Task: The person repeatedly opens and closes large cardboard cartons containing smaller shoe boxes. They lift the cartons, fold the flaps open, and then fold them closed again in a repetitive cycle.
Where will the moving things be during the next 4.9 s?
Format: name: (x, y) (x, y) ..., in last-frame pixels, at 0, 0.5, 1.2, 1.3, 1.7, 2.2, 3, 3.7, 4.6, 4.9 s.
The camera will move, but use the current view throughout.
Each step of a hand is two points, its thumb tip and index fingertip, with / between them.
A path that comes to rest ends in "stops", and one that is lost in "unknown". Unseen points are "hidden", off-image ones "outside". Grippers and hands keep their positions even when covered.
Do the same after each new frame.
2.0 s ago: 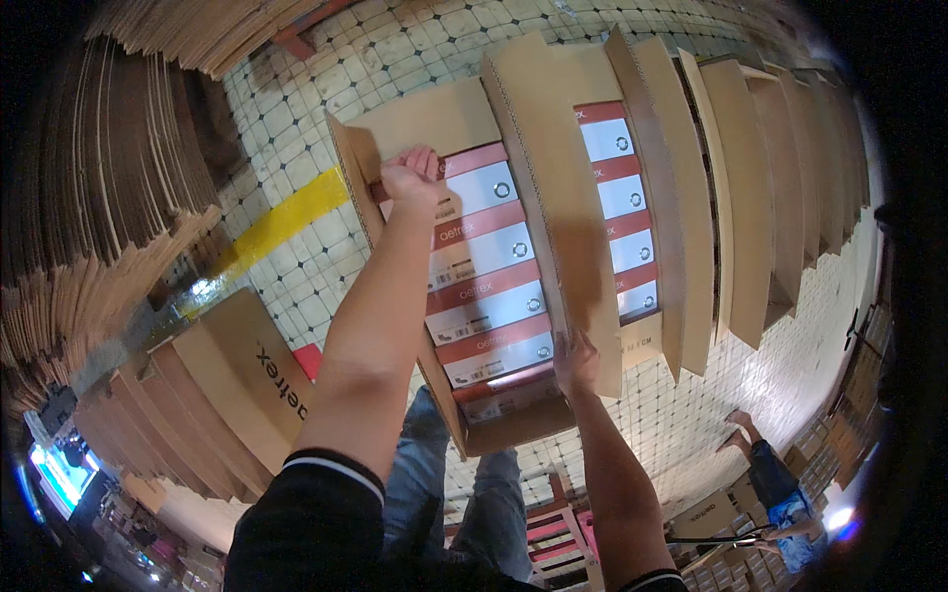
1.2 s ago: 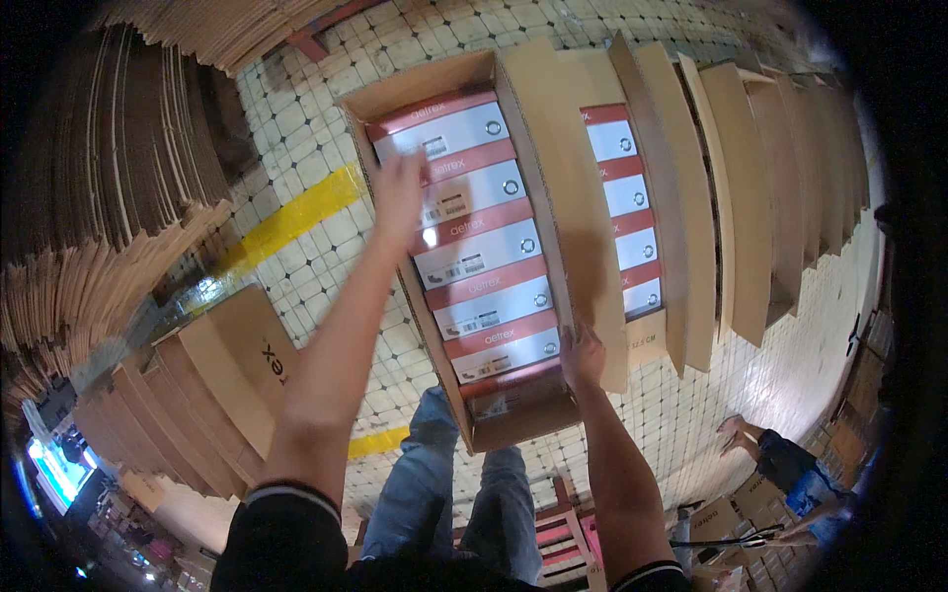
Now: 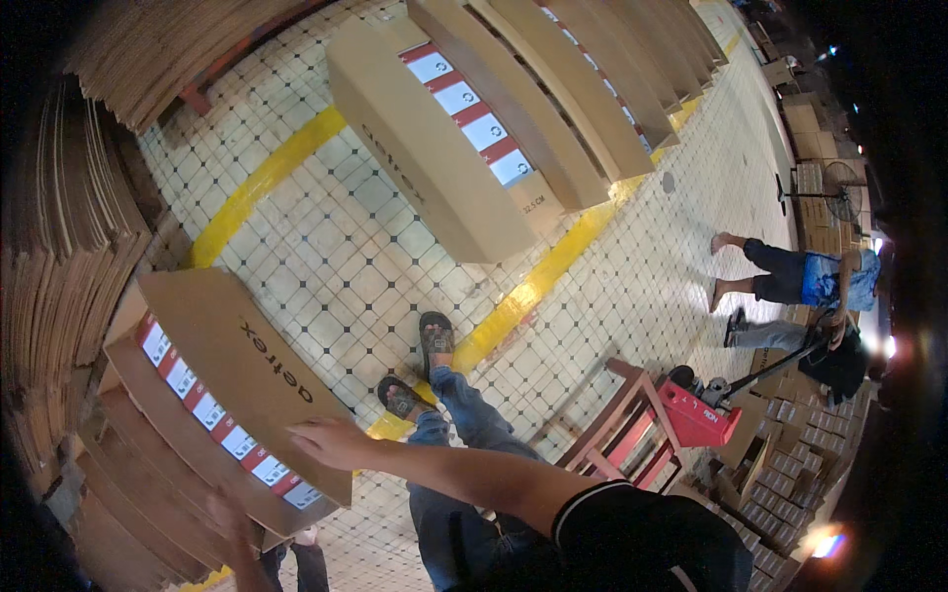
brown Aetrex carton of shoe boxes: (444, 133) (444, 133) (443, 139) (443, 144) (461, 144) (451, 147) (432, 135) (456, 127) (435, 94) (432, 95)
left hand: (227, 482)/(228, 487) (517, 357)/(506, 358) (449, 228)/(431, 213) (446, 233)/(430, 218) (469, 214)/(440, 197) (376, 74)/(384, 77) (439, 118)/(406, 104) (502, 254)/(485, 247) outside outside
right hand: (306, 438)/(295, 425) (544, 286)/(542, 283) (513, 233)/(507, 214) (499, 219)/(495, 200) (567, 241)/(567, 231) (563, 208)/(565, 203) (561, 205)/(563, 203) (577, 195)/(574, 197) outside outside

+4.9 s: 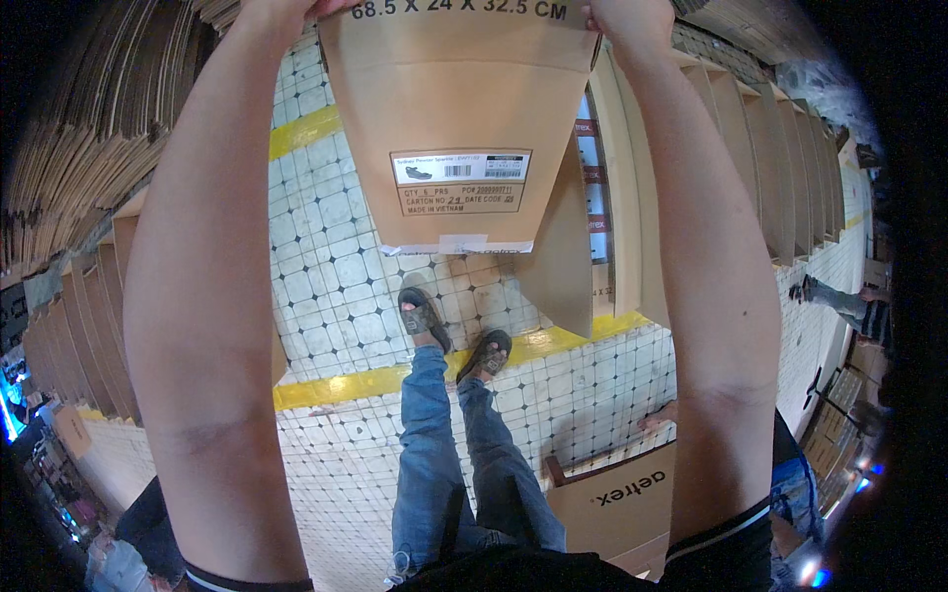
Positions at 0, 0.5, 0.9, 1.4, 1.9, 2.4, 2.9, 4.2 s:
brown Aetrex carton of shoe boxes: (456, 126) (463, 176) (461, 213) (458, 213) (458, 210) (457, 188) (459, 182) (454, 158)
left hand: outside (398, 306)/(387, 279) (412, 300)/(400, 300) (406, 299)/(398, 306) (407, 299)/(399, 307) (407, 301)/(400, 307) (408, 305)/(401, 307) (411, 314)/(404, 314)
right hand: outside (538, 293)/(539, 285) (520, 296)/(521, 308) (517, 301)/(527, 306) (519, 300)/(526, 305) (517, 303)/(525, 301) (515, 308)/(524, 305) (517, 317)/(527, 313)

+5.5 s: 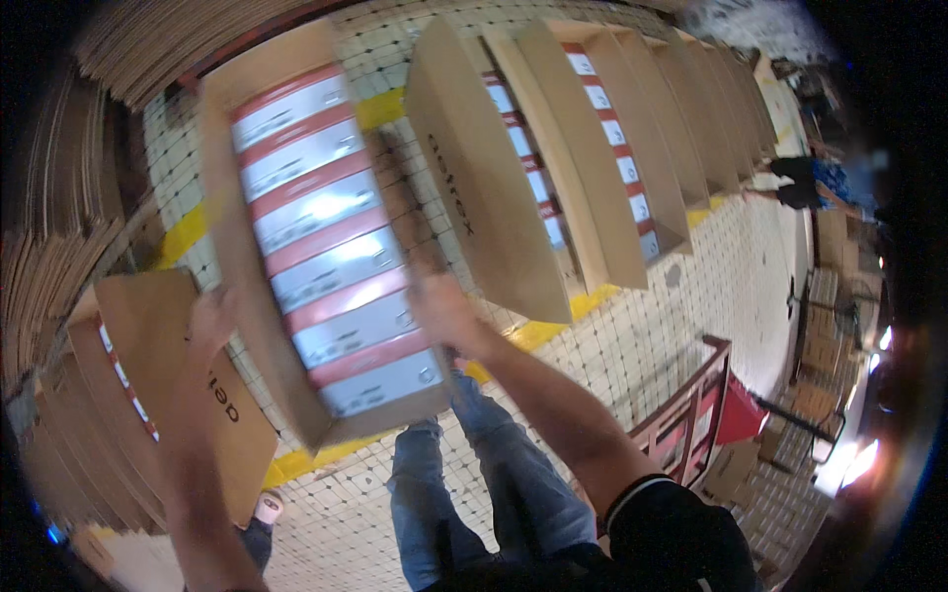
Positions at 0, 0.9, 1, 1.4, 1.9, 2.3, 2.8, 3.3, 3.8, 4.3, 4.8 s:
brown Aetrex carton of shoe boxes: (318, 244) (229, 348) stops
brown Aetrex carton of shoe boxes: (504, 170) (504, 170) (504, 170) (530, 164) (514, 114) (485, 99) (500, 105) (554, 157) (515, 174) (528, 172) (539, 190)
left hand: (233, 296)/(229, 297) (398, 429)/(393, 426) (491, 401)/(475, 395) (528, 322)/(513, 321) outside outside outside (522, 315)/(510, 317) (518, 240)/(488, 225) (486, 249)/(469, 235) (478, 257)/(457, 244)
right hand: (412, 293)/(417, 281) (563, 347)/(563, 339) (579, 319)/(602, 295) (589, 300)/(593, 277) (648, 30)/(647, 40) outside outside (608, 278)/(604, 282) (521, 296)/(514, 268) (557, 289)/(558, 274) (588, 303)/(585, 288)

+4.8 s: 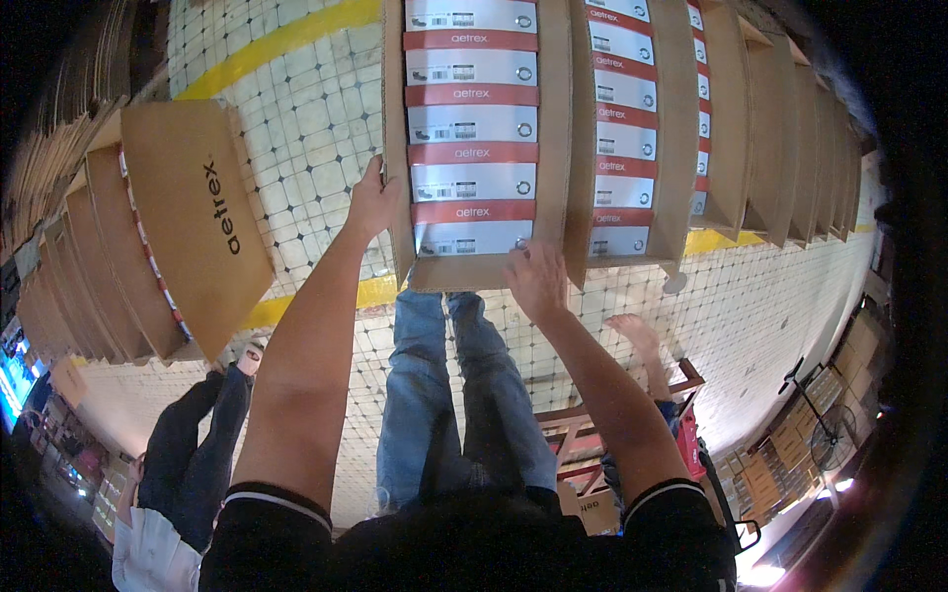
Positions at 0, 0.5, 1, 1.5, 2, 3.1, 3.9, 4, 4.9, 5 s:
brown Aetrex carton of shoe boxes: (474, 126) (473, 117) (473, 102) (472, 88) (476, 88) (463, 80) (436, 93) (391, 115) (283, 189) hidden
left hand: (395, 181)/(384, 161) (397, 183)/(384, 163) (406, 80)/(394, 85) (407, 77)/(395, 78) outside (389, 54)/(390, 72) (336, 115)/(331, 121) (279, 133)/(278, 144) (366, 377)/(368, 377) (379, 366)/(379, 365)
right hand: (509, 273)/(514, 254) (549, 150)/(572, 129) (553, 128)/(562, 133) (547, 140)/(556, 141) (545, 144)/(553, 148) (546, 143)/(552, 149) (502, 129)/(508, 136) (453, 132)/(458, 144) (517, 368)/(518, 357) (563, 378)/(569, 369)

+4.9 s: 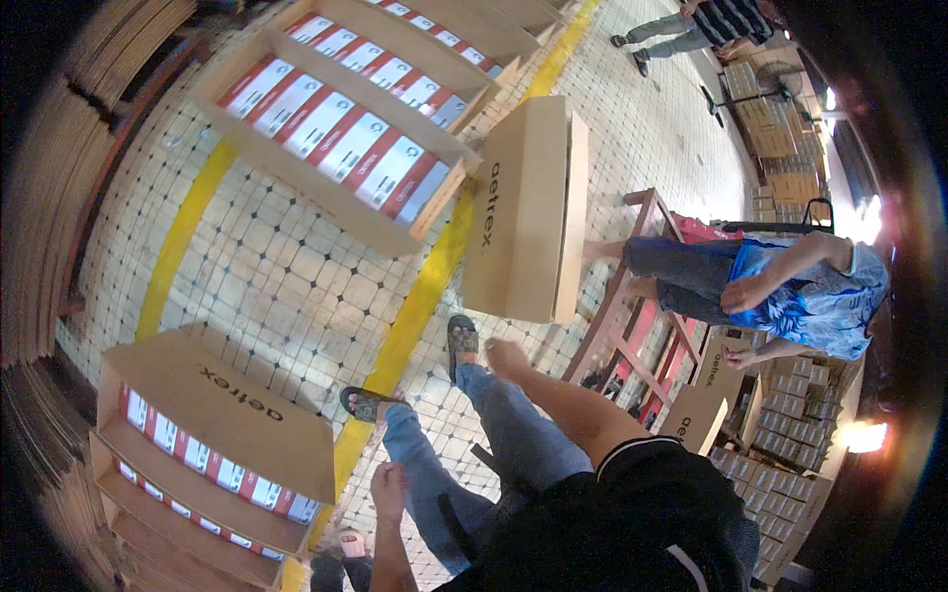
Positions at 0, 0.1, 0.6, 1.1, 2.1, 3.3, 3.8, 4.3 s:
brown Aetrex carton of shoe boxes: (526, 210) (526, 210) (543, 210) (544, 215) (647, 340) (248, 337) (277, 337) (267, 349)
left hand: (394, 468)/(397, 467) (388, 451)/(389, 451) (551, 247)/(527, 218) (525, 217)/(510, 221) (524, 516)/(482, 495) (298, 416)/(267, 416) (370, 438)/(357, 435) (293, 407)/(277, 409)
right hand: (486, 351)/(480, 344) (526, 318)/(525, 308) (539, 272)/(567, 250) (593, 259)/(593, 268) (760, 438)/(756, 438) (326, 383)/(320, 369) (406, 415)/(407, 403) (380, 368)/(378, 340)

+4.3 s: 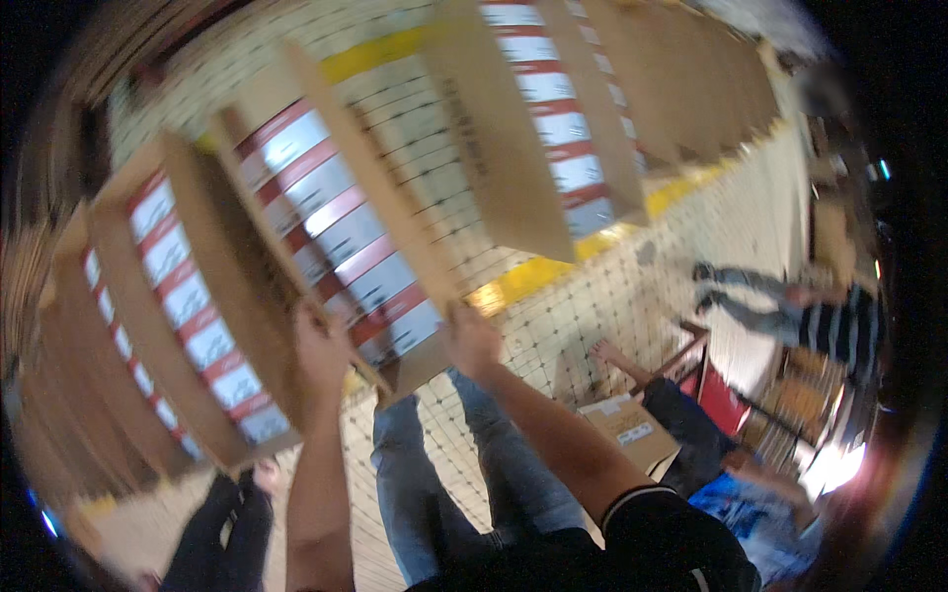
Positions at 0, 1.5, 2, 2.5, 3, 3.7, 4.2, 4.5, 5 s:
brown Aetrex carton of shoe boxes: (341, 237) (555, 491) (602, 503) (608, 479) (613, 484) (615, 485) (601, 463) (604, 469) (526, 397)
left hand: (339, 311)/(313, 301) (544, 408)/(525, 406) (642, 482)/(638, 443) (683, 455)/(678, 414) (683, 456)/(679, 414) (692, 437)/(678, 393) (647, 349)/(632, 342) (622, 360)/(609, 356) (476, 422)/(466, 413)
right hand: (444, 329)/(458, 302) (562, 563)/(554, 568) (695, 478)/(677, 470) (702, 452)/(705, 442) (707, 460)/(711, 451) (706, 465)/(703, 454) (682, 480)/(670, 470) (647, 506)/(640, 502) (489, 506)/(494, 500)

